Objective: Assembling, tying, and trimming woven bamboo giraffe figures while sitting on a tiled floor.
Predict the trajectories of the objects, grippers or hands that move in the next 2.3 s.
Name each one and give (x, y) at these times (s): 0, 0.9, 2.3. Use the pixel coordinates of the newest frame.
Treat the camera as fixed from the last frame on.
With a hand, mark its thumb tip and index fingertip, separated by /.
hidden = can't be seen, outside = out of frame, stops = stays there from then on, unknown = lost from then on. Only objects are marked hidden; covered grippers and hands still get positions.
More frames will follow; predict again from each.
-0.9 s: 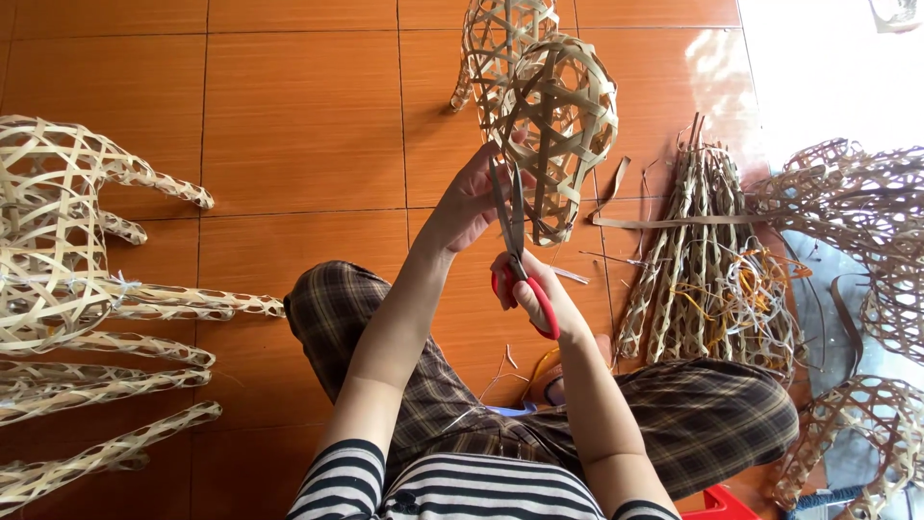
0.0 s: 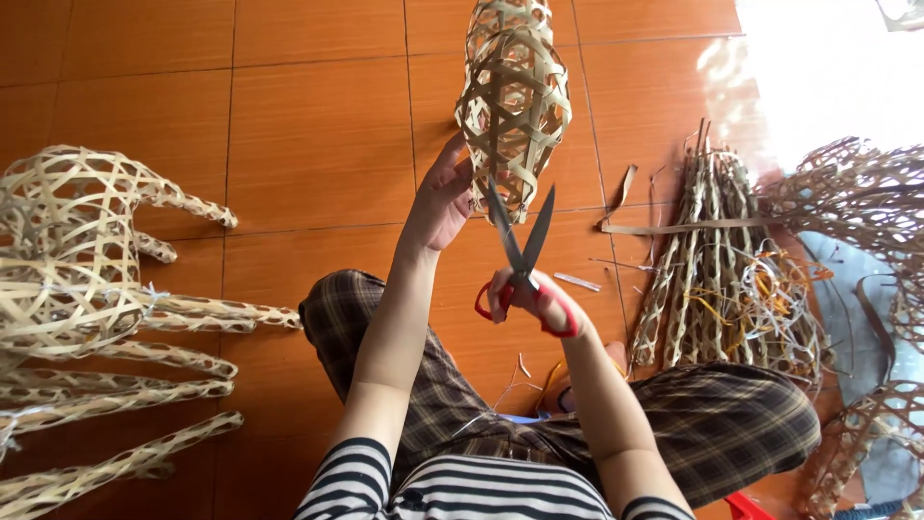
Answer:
red-handled scissors: (521, 272) (556, 305) (551, 321)
left hand: (469, 173)/(475, 126) (464, 179)/(474, 120) (505, 177)/(478, 120)
right hand: (545, 299)/(496, 296) (543, 306)/(549, 310) (526, 211)/(546, 195)

